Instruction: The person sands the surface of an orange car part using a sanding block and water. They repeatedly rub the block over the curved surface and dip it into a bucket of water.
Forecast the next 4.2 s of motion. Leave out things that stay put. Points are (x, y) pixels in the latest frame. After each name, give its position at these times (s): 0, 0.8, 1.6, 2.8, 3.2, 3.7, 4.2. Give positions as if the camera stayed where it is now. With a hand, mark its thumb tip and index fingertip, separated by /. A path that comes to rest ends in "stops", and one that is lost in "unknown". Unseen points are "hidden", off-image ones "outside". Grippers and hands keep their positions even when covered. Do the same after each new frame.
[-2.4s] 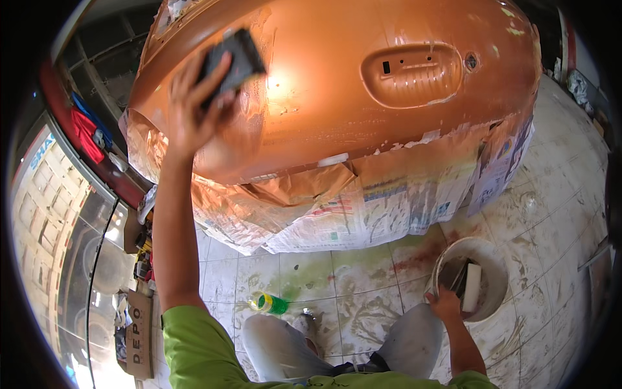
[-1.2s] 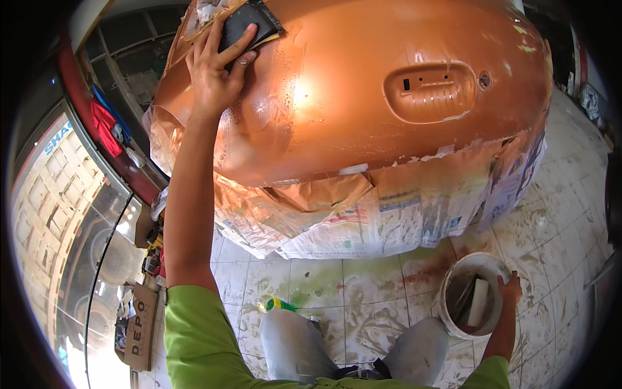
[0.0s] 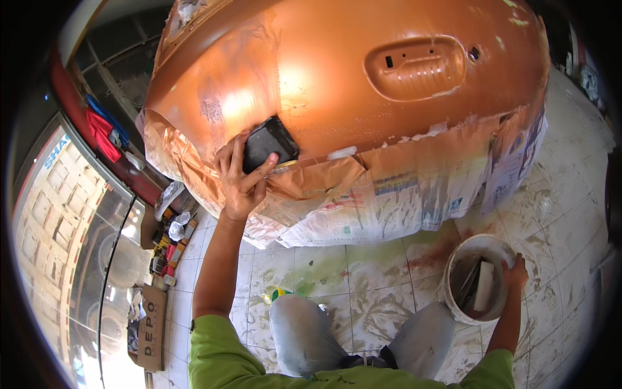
black sanding block: (269, 145) (342, 26) (325, 14) (348, 37) (347, 24) (384, 10) (331, 44)
left hand: (262, 160)/(278, 147) (336, 55)/(355, 32) (307, 41)/(335, 18) (335, 64)/(359, 43) (335, 54)/(355, 31) (365, 36)/(388, 22) (318, 74)/(335, 53)
right hand: (504, 262)/(520, 252) (503, 261)/(518, 254) (500, 252)/(513, 252) (492, 247)/(504, 245) stops

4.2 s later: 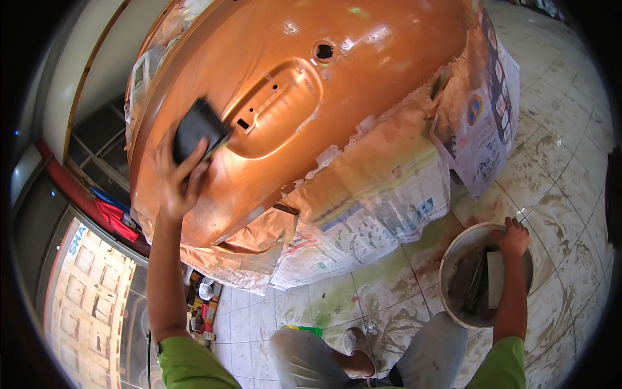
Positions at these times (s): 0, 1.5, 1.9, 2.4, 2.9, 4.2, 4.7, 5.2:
black sanding block: (200, 132) (190, 125) (196, 122) (215, 96) (212, 107) (251, 198) (235, 166) (201, 130)
left hand: (203, 161)/(205, 138) (195, 153)/(198, 131) (202, 149)/(202, 129) (217, 117)/(222, 93) (215, 140)/(220, 115) (252, 223)/(264, 203) (236, 195)/(247, 176) (220, 144)/(220, 114)
right hand: (493, 233)/(508, 224) (494, 233)/(509, 225) (491, 233)/(506, 225) (494, 232)/(508, 223) (490, 232)/(504, 224) (495, 226)/(510, 219) (496, 228)/(510, 221) (487, 234)/(496, 219)

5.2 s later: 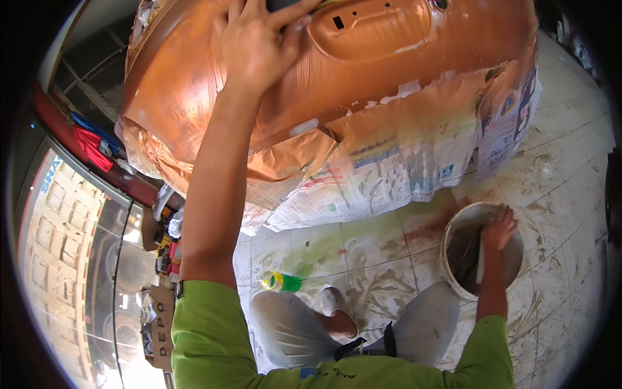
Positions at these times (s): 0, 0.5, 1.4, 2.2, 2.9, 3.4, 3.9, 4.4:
black sanding block: (286, 5) (247, 23) (180, 42) (256, 107) outside (319, 29) (335, 77) (378, 64)
left hand: (302, 28)/outside (244, 70)/(268, 38) (188, 66)/(177, 39) (249, 130)/(261, 111) (292, 8)/outside (306, 66)/(328, 38) (319, 106)/(346, 90) (362, 83)/(387, 76)
right hand: (489, 218)/(501, 208) (452, 274)/(456, 279) (496, 166)/(499, 160) (447, 218)/(466, 201) (455, 212)/(462, 202) (452, 211)/(460, 201) (507, 215)/(517, 228) (503, 221)/(518, 231)

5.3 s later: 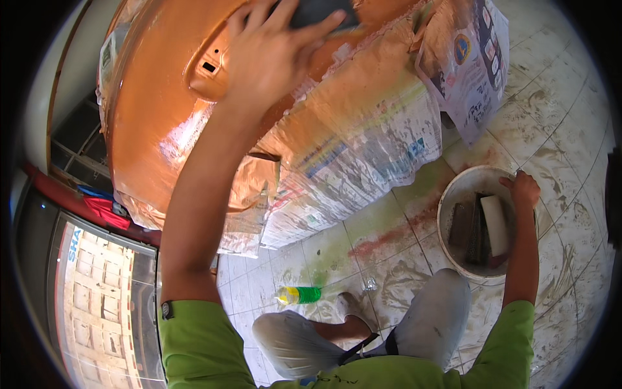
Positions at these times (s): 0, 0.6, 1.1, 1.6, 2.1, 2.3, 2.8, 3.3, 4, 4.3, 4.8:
black sanding block: (321, 12) (319, 43) (286, 56) (236, 203) (415, 217) (487, 188) (426, 159) (276, 113) (135, 165) (125, 168) (120, 167)
left hand: (308, 50)/(336, 28) (323, 76)/(345, 47) (292, 93)/(318, 57) (247, 210)/(230, 201) (382, 240)/(367, 207) (231, 169)/(194, 156) (170, 148)/(144, 160) (327, 274)/(326, 262) (320, 292)/(323, 276) (334, 283)/(339, 267) (343, 298)/(348, 279)
right hand: (502, 181)/(521, 181) (506, 182)/(524, 183) (504, 177)/(525, 173) (419, 224)/(426, 199) (427, 206)/(440, 181) (480, 197)/(494, 172) (485, 230)/(483, 216) (314, 118)/(260, 119) (145, 162)/(138, 174) (138, 165)/(128, 173) (129, 164)/(121, 173)

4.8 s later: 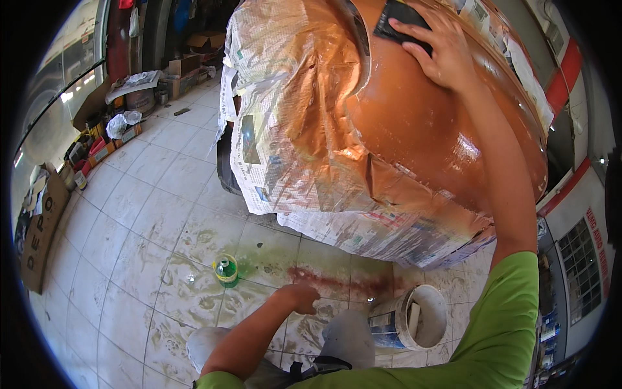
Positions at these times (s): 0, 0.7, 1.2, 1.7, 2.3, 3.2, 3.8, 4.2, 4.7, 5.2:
black sanding block: (403, 25) (402, 37) (395, 48) (388, 60) hidden hidden (354, 59) (360, 39) (377, 58) (391, 41)
left hand: (314, 312)/(320, 298) (294, 297)/(299, 278) (305, 300)/(305, 286) (290, 303)/(289, 286) (309, 305)/(313, 287) (309, 309)/(311, 291) (296, 305)/(294, 288) (300, 305)/(298, 288) (287, 307)/(285, 287) (293, 313)/(292, 293)
right hand: (406, 42)/(392, 21) (402, 48)/(390, 28) (400, 45)/(388, 22) (391, 71)/(382, 42) (387, 36)/(376, 14) (367, 58)/(364, 28) (365, 83)/(360, 52) (360, 58)/(360, 28) (381, 83)/(377, 50) (386, 52)/(387, 24)

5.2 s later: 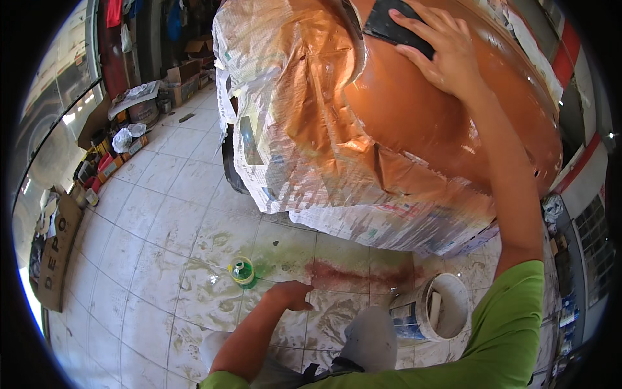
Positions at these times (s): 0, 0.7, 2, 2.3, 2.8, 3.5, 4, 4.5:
black sanding block: (398, 25) hidden (367, 107) (431, 139) (427, 100) (433, 38) (397, 37) (442, 88)
left hand: (315, 312)/(314, 291) (322, 311)/(324, 290) (332, 319)/(335, 297) (324, 327)/(325, 304) (319, 321)/(320, 297) (308, 311)/(306, 290) (312, 312)/(311, 291) (305, 316)/(305, 292)
right hand: (395, 37)/(392, 7) (378, 74)/(373, 48) (393, 142)/(371, 120) (434, 150)/(420, 130) (434, 116)/(421, 95) (435, 64)/(427, 40) (408, 70)/(398, 48) (445, 120)/(437, 103)

